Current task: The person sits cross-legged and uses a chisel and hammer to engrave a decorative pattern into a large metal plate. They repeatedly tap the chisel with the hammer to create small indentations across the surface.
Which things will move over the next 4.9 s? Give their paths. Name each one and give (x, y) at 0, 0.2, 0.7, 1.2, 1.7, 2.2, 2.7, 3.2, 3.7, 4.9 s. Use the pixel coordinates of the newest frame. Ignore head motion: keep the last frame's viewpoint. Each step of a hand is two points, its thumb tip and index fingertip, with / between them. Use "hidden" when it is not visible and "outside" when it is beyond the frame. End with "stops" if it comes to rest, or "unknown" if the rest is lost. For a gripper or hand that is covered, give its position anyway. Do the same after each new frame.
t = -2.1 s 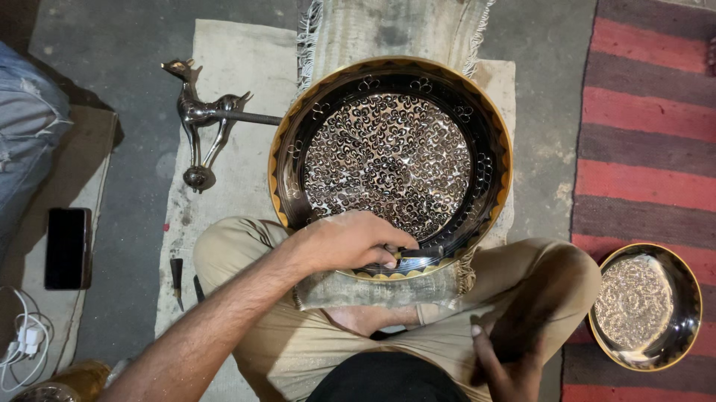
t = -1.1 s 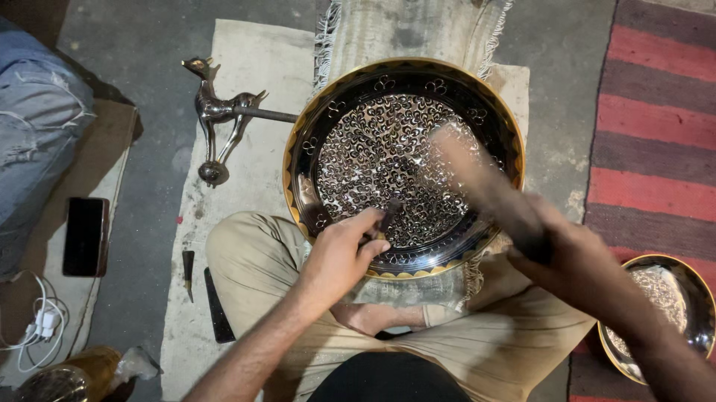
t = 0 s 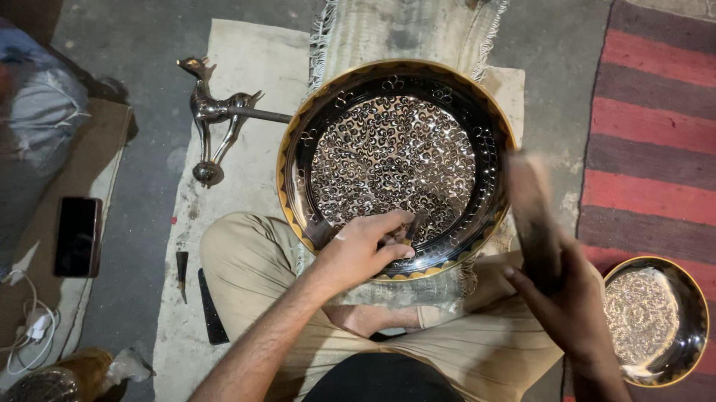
small metal chisel: (412, 229) (416, 226) (414, 231) (432, 246) (429, 244) (430, 248) (402, 225) (411, 243) (431, 267) (407, 240)
wooden stick mallet: (534, 221) (500, 227) (498, 230) (502, 283) (522, 307) (509, 285) (491, 225) (558, 242) (516, 328) (536, 264)
left hand: (414, 253)/(413, 215) (413, 254)/(414, 220) (419, 255)/(425, 222) (415, 269)/(436, 243) (415, 266)/(437, 243) (413, 265)/(437, 244) (402, 250)/(401, 220) (407, 264)/(418, 234) (408, 280)/(433, 263) (404, 257)/(416, 230)
right hand: (510, 271)/(542, 225) (511, 278)/(529, 240) (525, 273)/(538, 246) (512, 327)/(538, 301) (494, 339)/(527, 325) (497, 324)/(515, 301) (522, 270)/(531, 242) (526, 303)/(545, 276) (489, 340)/(517, 313) (500, 315)/(519, 277)

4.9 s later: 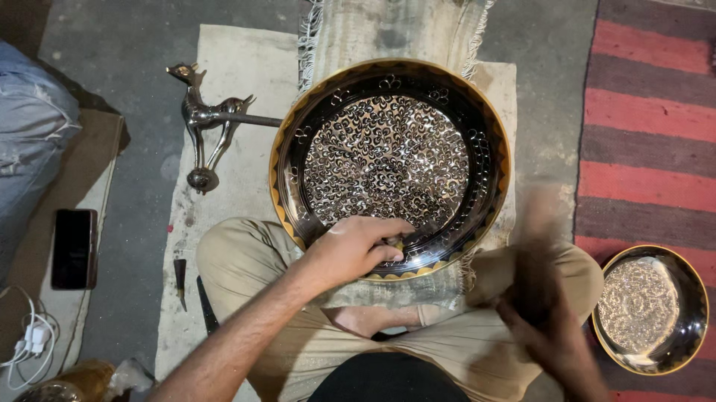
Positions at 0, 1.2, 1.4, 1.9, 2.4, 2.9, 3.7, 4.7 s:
small metal chisel: (405, 239) (422, 269) (415, 255) (416, 251) (394, 231) (360, 225) (349, 225) (438, 252)
wooden stick mallet: (535, 257) (496, 313) (501, 314) (496, 294) (513, 225) (446, 207) (546, 106) (505, 287)
left hand: (402, 256)/(413, 228) (395, 279)/(421, 265) (400, 272)/(419, 256) (398, 269)/(418, 247) (389, 251)/(394, 224) (372, 245)/(356, 231) (370, 245)/(356, 229) (420, 264)/(447, 244)
right hand: (501, 309)/(518, 271) (483, 346)/(516, 317) (487, 348)/(521, 318) (479, 325)/(512, 292) (504, 285)/(531, 237) (493, 233)/(482, 169) (508, 175)/(556, 140) (507, 333)/(537, 296)

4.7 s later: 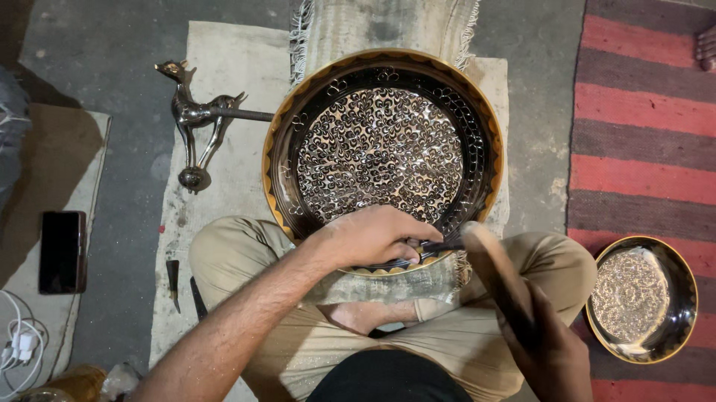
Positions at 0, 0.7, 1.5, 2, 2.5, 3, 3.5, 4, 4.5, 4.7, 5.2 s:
small metal chisel: (434, 247) (436, 252) (431, 258) (425, 260) (422, 260) (419, 260) (411, 255) (408, 246) (407, 251) (396, 207) (361, 220)
wooden stick mallet: (500, 281) (544, 306) (512, 331) (503, 318) (473, 301) (513, 313) (473, 307) (529, 315) (460, 297) (487, 289) (465, 223)
left hand: (416, 260)/(442, 239) (417, 268)/(443, 247) (409, 272)/(434, 256) (402, 270)/(428, 255) (396, 269)/(421, 253) (391, 267)/(416, 256) (386, 265)/(408, 252) (386, 263)/(406, 243) (386, 263)/(406, 249) (388, 230)/(392, 205) (381, 235)/(361, 226)
right hand: (503, 327)/(532, 289) (496, 328)/(537, 298) (481, 341)/(515, 305) (475, 339)/(507, 309) (464, 336)/(492, 309) (465, 334)/(505, 299) (458, 335)/(480, 304) (464, 341)/(508, 315) (463, 334)/(487, 297) (472, 330)/(502, 291) (492, 264)/(502, 221)

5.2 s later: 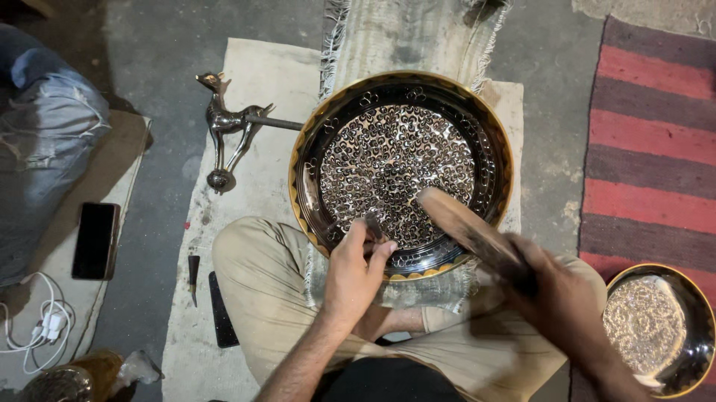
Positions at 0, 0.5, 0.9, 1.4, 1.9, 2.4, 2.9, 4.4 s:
small metal chisel: (374, 229) (366, 229) (379, 224) (422, 242) (419, 243) (395, 223) (365, 230) (422, 245)
wooden stick mallet: (475, 238) (433, 190) (457, 198) (506, 263) (537, 269) (490, 202) (435, 190) (512, 252)
left hand: (392, 244)/(374, 235) (391, 242)/(370, 234) (400, 240)/(382, 229) (413, 259)/(426, 231) (413, 259)/(432, 234) (401, 243)/(398, 212) (388, 241)/(366, 233) (412, 263)/(428, 235)
right hand: (501, 280)/(512, 238) (500, 199)/(469, 165) (537, 204)/(496, 167) (513, 310)/(537, 268) (506, 305)/(530, 274) (515, 253)/(526, 201) (515, 200)/(465, 159) (516, 298)/(529, 262)

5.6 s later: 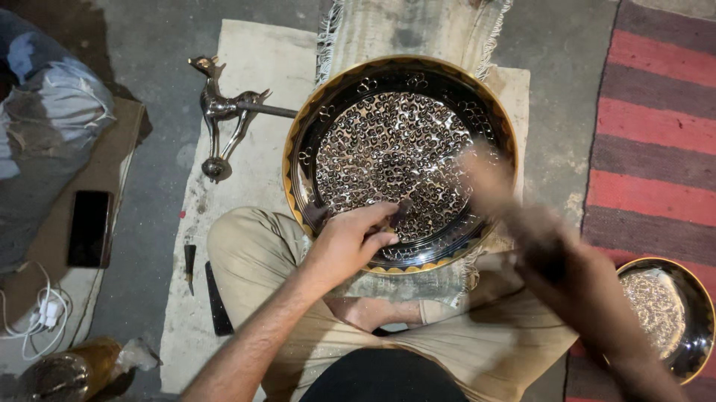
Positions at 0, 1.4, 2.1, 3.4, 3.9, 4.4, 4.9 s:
small metal chisel: (396, 214) (351, 223) (386, 217) (360, 218) (350, 222) (398, 223) (404, 221)
wooden stick mallet: (511, 210) (408, 135) (483, 219) (438, 186) (413, 161) (474, 215) (508, 233)
left hand: (395, 238)/(394, 204) (376, 233)/(357, 229) (392, 240)/(391, 210) (376, 232)/(359, 222) (373, 231)/(355, 228) (393, 243)/(400, 214) (393, 245)/(404, 213)
right hand: (518, 269)/(534, 215) (469, 195)/(449, 116) (515, 262)/(521, 213) (511, 214)/(478, 165) (481, 209)/(444, 134) (509, 250)/(511, 202) (503, 284)/(526, 248)

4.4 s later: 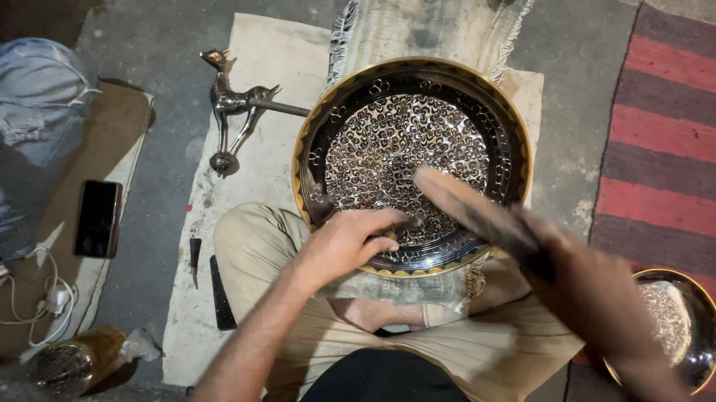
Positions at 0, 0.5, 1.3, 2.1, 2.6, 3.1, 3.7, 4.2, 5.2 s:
small metal chisel: (405, 226) (411, 223) (408, 221) (442, 255) (444, 244) (433, 240) (418, 222) (440, 258) (433, 240)
wooden stick mallet: (481, 220) (516, 239) (544, 216) (534, 298) (508, 297) (503, 265) (510, 232) (506, 304) (542, 274)
left hand: (399, 245)/(407, 216) (399, 247)/(411, 215) (421, 246)/(421, 212) (421, 269)/(451, 250) (424, 264)/(444, 241) (421, 257)/(438, 235) (414, 250)/(415, 222) (413, 272)/(441, 257) (415, 260)/(429, 239)
right hand: (516, 256)/(519, 208) (508, 290)/(533, 255) (527, 277)/(552, 230) (508, 335)/(531, 297) (499, 337)/(537, 302) (517, 314)/(538, 270) (533, 285)/(544, 224) (500, 340)/(531, 306) (504, 317)/(533, 292)

